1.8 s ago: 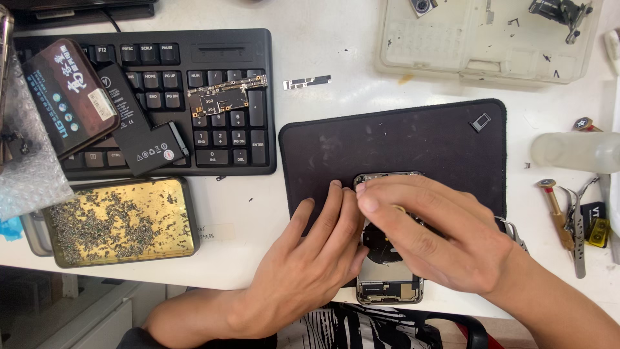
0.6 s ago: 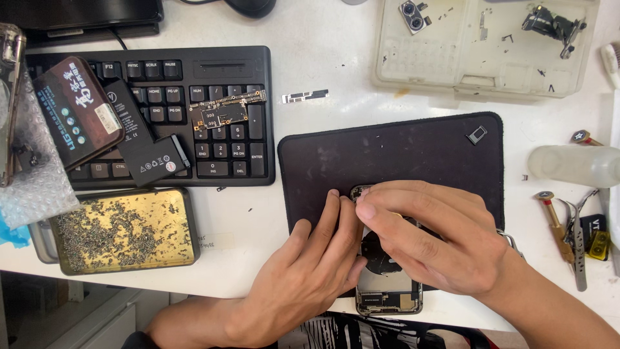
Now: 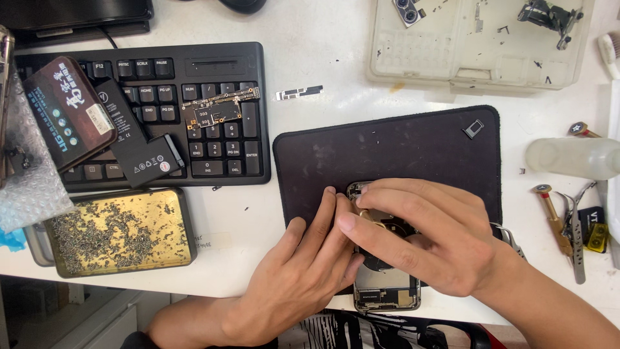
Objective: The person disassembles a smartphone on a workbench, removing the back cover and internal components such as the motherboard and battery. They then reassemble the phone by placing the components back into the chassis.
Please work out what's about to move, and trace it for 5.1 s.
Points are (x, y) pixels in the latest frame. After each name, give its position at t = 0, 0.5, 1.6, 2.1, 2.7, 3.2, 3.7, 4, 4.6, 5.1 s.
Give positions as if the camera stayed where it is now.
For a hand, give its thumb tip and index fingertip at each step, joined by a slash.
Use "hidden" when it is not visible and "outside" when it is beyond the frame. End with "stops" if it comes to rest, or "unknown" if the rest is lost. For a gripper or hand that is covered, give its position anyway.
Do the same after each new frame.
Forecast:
open phone chassis with black charging coil: (385, 248) (385, 250) (386, 249) (377, 236) (394, 236) (400, 235) (398, 231) (400, 236) (396, 235) (394, 234)
gold precision screwdriver: hidden hidden hidden (485, 202) (521, 199) (527, 210) stops
left hand: (360, 260)/(344, 214) (359, 258)/(341, 214) (363, 259)/(352, 215) (343, 264)/(333, 237) (400, 210)/(423, 179) (406, 212)/(420, 179) (388, 203)/(420, 171) (385, 207)/(425, 177) (378, 208)/(402, 186) (374, 208)/(400, 186)
right hand: (357, 236)/(342, 209) (357, 222)/(343, 201) (370, 234)/(357, 212) (480, 215)/(514, 168) (506, 211)/(516, 200) (521, 229)/(532, 224) (520, 225)/(528, 218) (522, 227)/(532, 221) (519, 222)/(526, 215) (514, 227)/(521, 218)

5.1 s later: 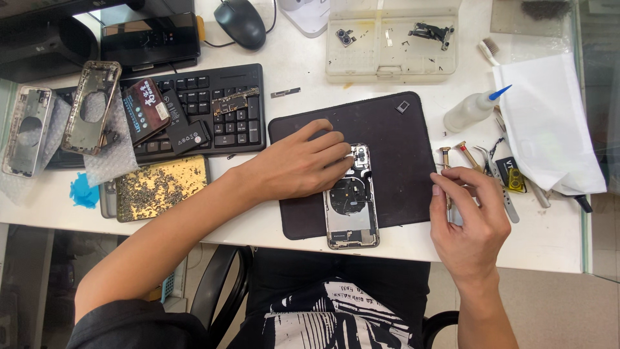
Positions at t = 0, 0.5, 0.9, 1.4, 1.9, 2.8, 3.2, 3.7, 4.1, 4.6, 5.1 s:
left hand: (335, 179)/(349, 159) (330, 194)/(335, 160) (334, 200)/(331, 155) (335, 201)/(329, 156) (332, 201)/(338, 160) (334, 204)/(350, 168) (333, 210)/(352, 169) (331, 207)/(352, 165) (331, 209)/(349, 164) (329, 206)/(351, 161) (329, 204)/(351, 163)
right hand: (437, 187)/(435, 175) (378, 170)/(367, 157) (376, 172)/(363, 155) (371, 174)/(362, 159) (374, 173)/(359, 161) (372, 177)/(362, 168) (373, 180)/(362, 171) (374, 185)/(365, 167) (371, 185)/(363, 163) (372, 186)/(362, 163) (375, 179)/(359, 166)

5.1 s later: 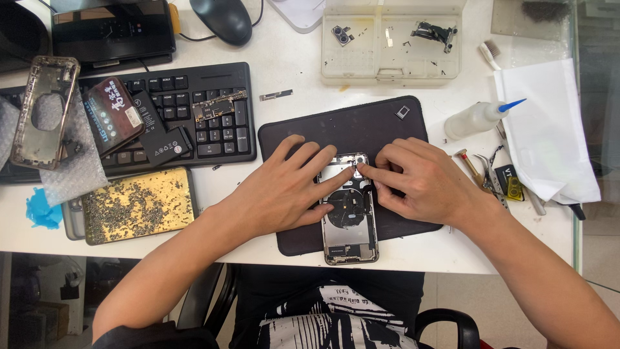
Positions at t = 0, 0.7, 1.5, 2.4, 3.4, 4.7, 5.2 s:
open phone chassis with black charging coil: (348, 208) (349, 211) (346, 216) (344, 306) (373, 277) (354, 211) (353, 209)
left hand: (331, 211)/(353, 168) (328, 219)/(343, 169) (284, 288)/(280, 268) (276, 273)/(328, 223) (311, 302)/(318, 238) (333, 130)/(326, 121) (319, 142)/(321, 134)
right hand: (378, 184)/(362, 172) (403, 170)/(385, 155) (313, 249)/(377, 201) outside/(395, 288) (371, 319)/(413, 255) (362, 252)/(381, 194) (363, 246)/(377, 191)

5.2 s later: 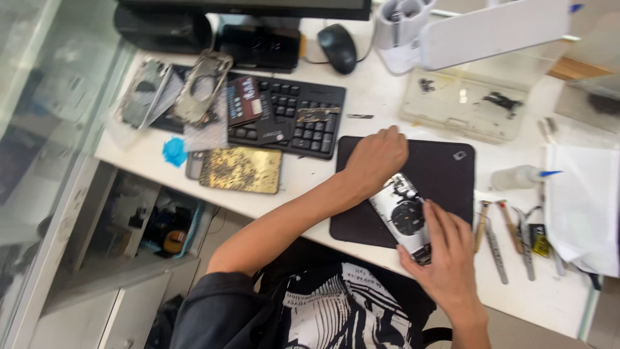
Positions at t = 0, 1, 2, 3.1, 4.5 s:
open phone chassis with black charging coil: (404, 215) (408, 201) (396, 208) (397, 206) (412, 197)
phone motherboard: (316, 114) (316, 114) (316, 114) (316, 114) (390, 212)
left hand: (391, 155)/(394, 149) (311, 190)/(313, 171) (340, 210)/(345, 188) (302, 135)/(300, 107) (372, 224)/(384, 206)
right hand: (401, 248)/(430, 207) (408, 248)/(445, 188) (400, 242)/(408, 187) (394, 238)/(402, 196) (392, 244)/(401, 218)

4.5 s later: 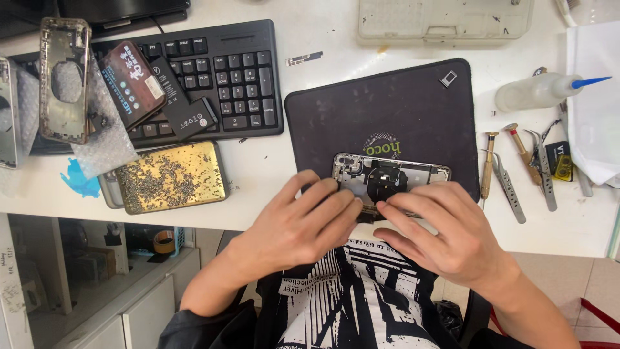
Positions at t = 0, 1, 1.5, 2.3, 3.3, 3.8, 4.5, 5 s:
phone motherboard: (366, 210) (389, 247) (410, 200) (372, 189) (378, 194) (400, 210) (393, 198) (374, 190)
left hand: (348, 222)/(356, 200) (365, 254)/(383, 232) (365, 222)/(355, 182) (355, 217)/(345, 181) (355, 210)/(352, 183) (365, 205)/(359, 171) (360, 199)/(360, 171) (364, 208)/(358, 170)
right hand: (379, 235)/(382, 205) (392, 258)/(393, 232) (432, 214)/(435, 188) (393, 203)/(392, 173) (397, 208)/(395, 178) (418, 220)/(418, 194) (408, 214)/(409, 184) (391, 207)/(386, 178)

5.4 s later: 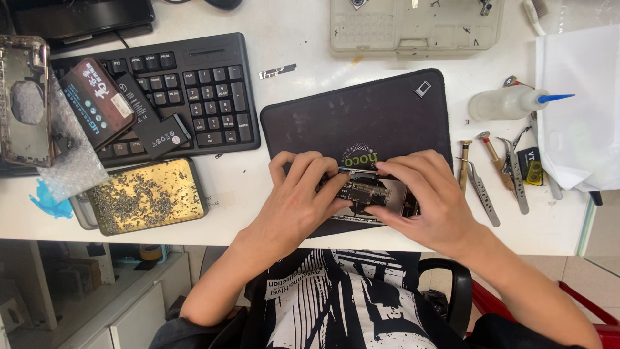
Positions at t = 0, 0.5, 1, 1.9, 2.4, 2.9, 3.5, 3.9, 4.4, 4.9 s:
left hand: (350, 210)/(344, 180) (351, 208)/(345, 175) (350, 209)/(343, 176) (347, 206)/(340, 177) (342, 205)/(342, 175) (348, 199)/(345, 171) (342, 205)/(337, 175) (333, 215)/(329, 191) (334, 217)/(327, 195) (333, 219)/(325, 194)
right hand: (368, 213)/(379, 165) (371, 198)/(365, 167) (388, 199)/(378, 181) (392, 203)/(395, 198) (383, 204)/(393, 197) (369, 209)/(371, 173) (366, 199)/(370, 175) (367, 198)/(372, 173) (369, 201)/(364, 175) (372, 203)/(365, 181)

